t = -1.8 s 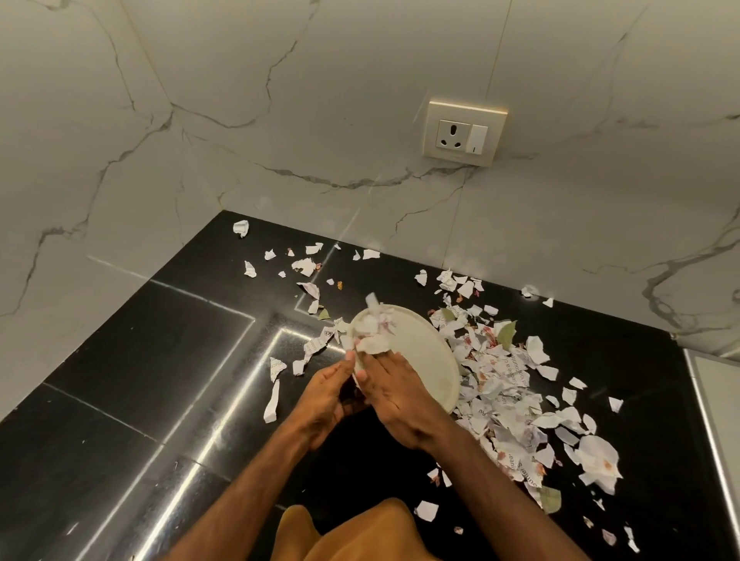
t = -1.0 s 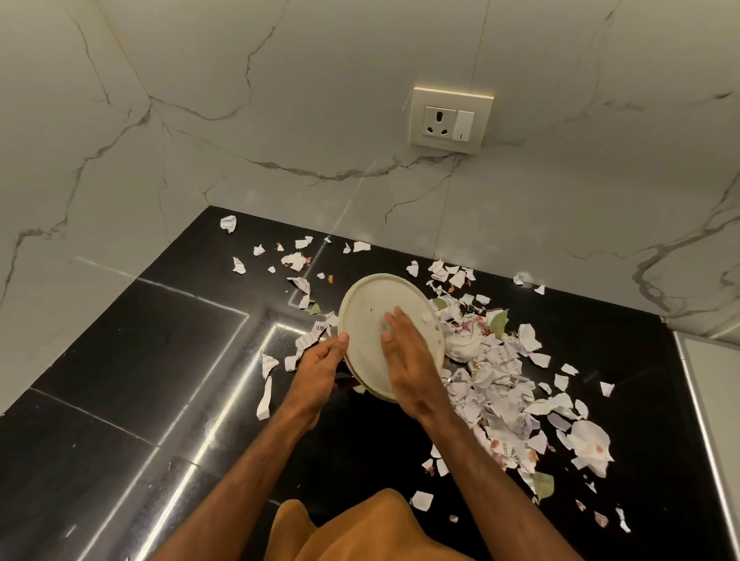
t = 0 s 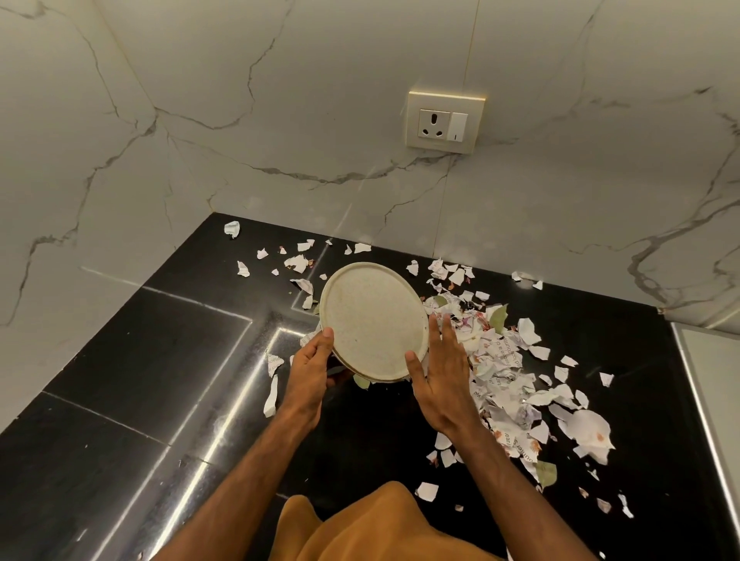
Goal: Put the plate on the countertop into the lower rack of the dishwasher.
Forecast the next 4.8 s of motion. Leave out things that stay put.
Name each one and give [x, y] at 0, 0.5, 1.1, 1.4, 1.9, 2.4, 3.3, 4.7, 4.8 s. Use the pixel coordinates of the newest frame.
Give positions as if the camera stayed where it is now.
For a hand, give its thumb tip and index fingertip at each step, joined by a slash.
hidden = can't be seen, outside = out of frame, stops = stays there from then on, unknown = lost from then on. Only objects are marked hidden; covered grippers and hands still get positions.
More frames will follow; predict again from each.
white plate: [375, 322] [388, 336] [460, 416] outside outside outside outside outside outside
left hand: [326, 334]/[343, 338] [331, 342]/[350, 348] [397, 409]/[409, 397] [514, 537]/[532, 528] outside outside outside outside outside
right hand: [409, 355]/[431, 318] [432, 351]/[454, 327] [543, 471]/[555, 447] outside outside outside outside outside outside

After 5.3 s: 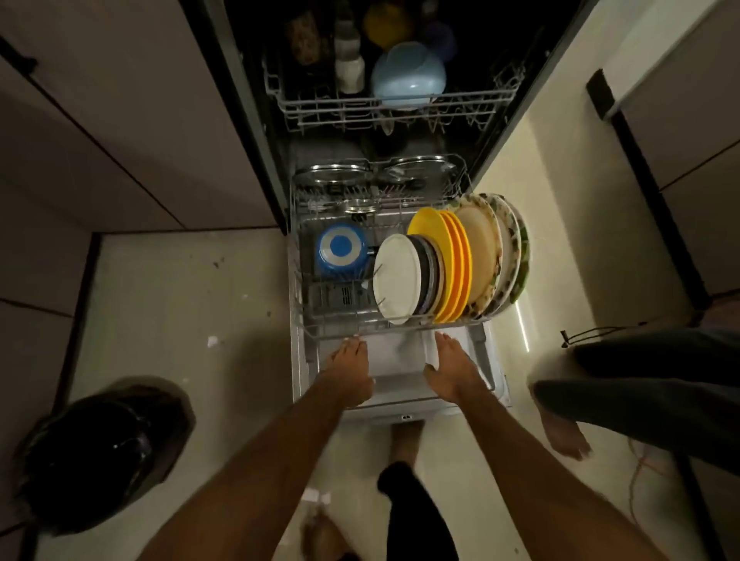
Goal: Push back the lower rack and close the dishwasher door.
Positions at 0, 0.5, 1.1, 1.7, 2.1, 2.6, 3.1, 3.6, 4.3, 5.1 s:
lower dishwasher rack: [387, 252] [389, 251] [385, 249] [382, 191] [379, 166] stops
dishwasher door: [395, 335] [395, 335] [395, 335] [395, 335] [395, 335] [395, 335] [395, 335] [391, 307] [394, 311] [438, 257]
left hand: [372, 378]/[360, 336] [380, 377]/[359, 337] [368, 380]/[354, 332] [361, 300]/[350, 256] [357, 245]/[347, 204] [375, 225]/[360, 189] [388, 310]/[370, 266] [372, 438]/[376, 379] [356, 430]/[381, 376] [369, 301]/[373, 166]
right hand: [428, 366]/[443, 332] [444, 368]/[454, 324] [442, 361]/[451, 320] [434, 287]/[437, 250] [422, 235]/[428, 198] [413, 210]/[423, 180] [422, 278]/[428, 249] [394, 417]/[397, 379] [407, 419]/[407, 385] [433, 291]/[443, 227]

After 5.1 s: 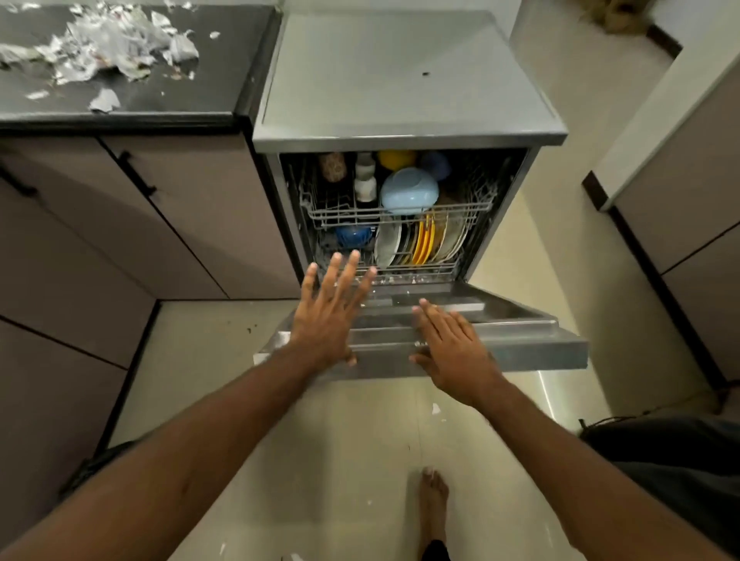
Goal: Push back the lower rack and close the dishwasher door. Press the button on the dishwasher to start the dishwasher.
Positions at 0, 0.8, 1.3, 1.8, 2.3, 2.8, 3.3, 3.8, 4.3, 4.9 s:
dishwasher door: [419, 330] [397, 235] [397, 239] [395, 244] [393, 248] [388, 253] stops
left hand: [361, 362]/[363, 265] [357, 161]/[366, 123] [382, 130]/[381, 128] [384, 124]/[381, 128] [368, 130]/[370, 130] [340, 46]/[337, 19] outside outside outside outside
right hand: [411, 356]/[419, 307] [413, 179]/[434, 125] [415, 161]/[432, 135] [424, 144]/[427, 133] [416, 153]/[425, 137] [391, 9]/[412, 13] outside outside outside outside

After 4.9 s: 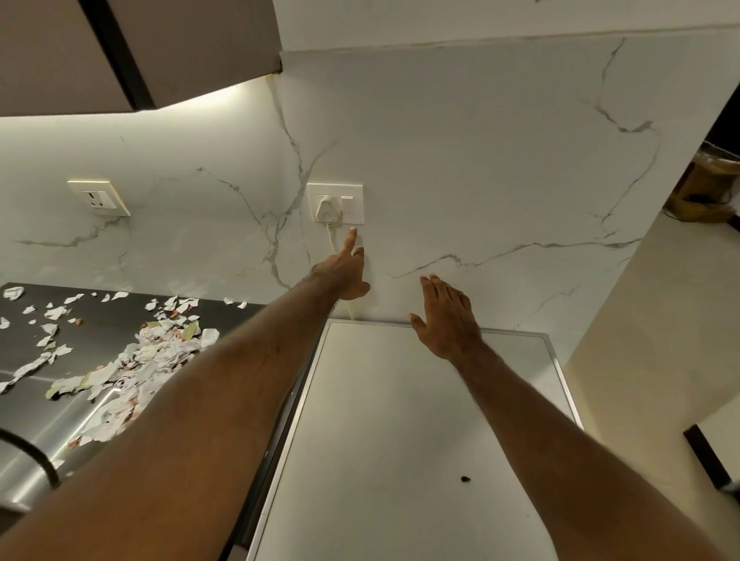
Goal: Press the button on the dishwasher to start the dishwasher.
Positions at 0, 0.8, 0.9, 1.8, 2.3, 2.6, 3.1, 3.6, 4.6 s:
left hand: [366, 288]/[361, 246] [314, 492]/[326, 421] [304, 543]/[318, 464] outside outside outside outside outside outside
right hand: [412, 318]/[428, 282] [367, 481]/[394, 429] [366, 533]/[395, 475] outside outside outside outside outside outside

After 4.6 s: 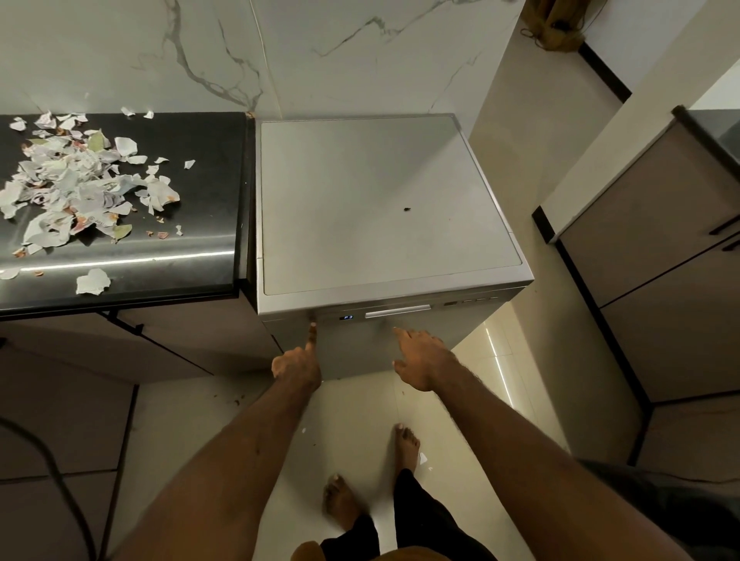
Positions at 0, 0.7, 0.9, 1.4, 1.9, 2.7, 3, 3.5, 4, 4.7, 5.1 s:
left hand: [309, 371]/[313, 321] [336, 364]/[332, 321] [342, 360]/[332, 311] [393, 350]/[379, 301] [415, 363]/[397, 312] [415, 363]/[394, 314] [416, 359]/[398, 309] [418, 358]/[398, 307] [420, 360]/[401, 311] [411, 353]/[393, 306] [408, 350]/[388, 304]
right hand: [395, 360]/[398, 326] [413, 359]/[420, 327] [435, 350]/[445, 322] [469, 335]/[485, 307] [486, 344]/[499, 304] [488, 343]/[496, 299] [494, 347]/[497, 298] [493, 350]/[497, 298] [482, 346]/[477, 307] [470, 307]/[465, 280] [464, 303]/[460, 276]

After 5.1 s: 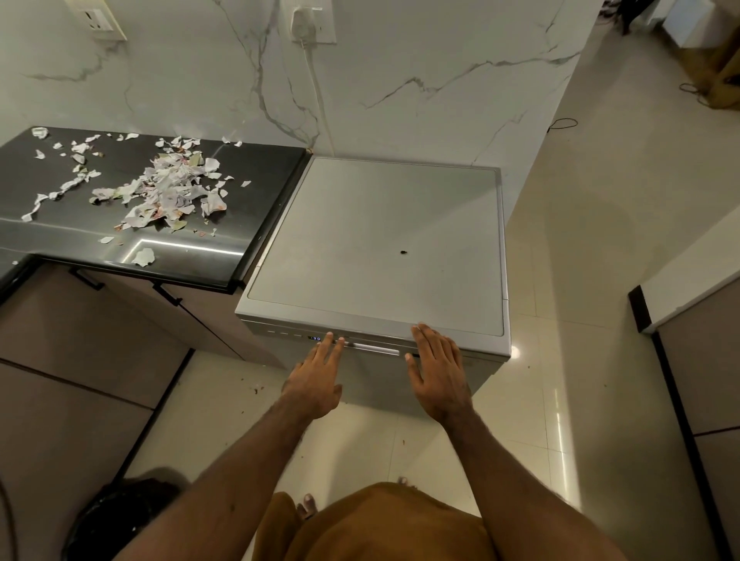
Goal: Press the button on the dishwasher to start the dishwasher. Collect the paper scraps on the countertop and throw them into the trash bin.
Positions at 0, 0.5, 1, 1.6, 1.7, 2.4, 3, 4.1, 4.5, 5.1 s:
large white paper scrap: [143, 257] [143, 257] [143, 257] [143, 257] [143, 257] [143, 257] [143, 257] [120, 198] [108, 189] [108, 189]
left hand: [342, 385]/[338, 335] [338, 385]/[333, 335] [331, 382]/[325, 334] [301, 370]/[293, 321] [291, 367]/[282, 318] [154, 335]/[140, 294] [112, 320]/[107, 281] [113, 235]/[115, 208] [83, 226]/[86, 206] [34, 199]/[20, 197]
right hand: [411, 356]/[417, 328] [405, 355]/[410, 327] [396, 352]/[400, 324] [355, 340]/[358, 314] [344, 337]/[348, 312] [193, 311]/[201, 285] [128, 312]/[137, 278] [123, 226]/[127, 210] [97, 235]/[108, 216] [82, 218]/[98, 203]

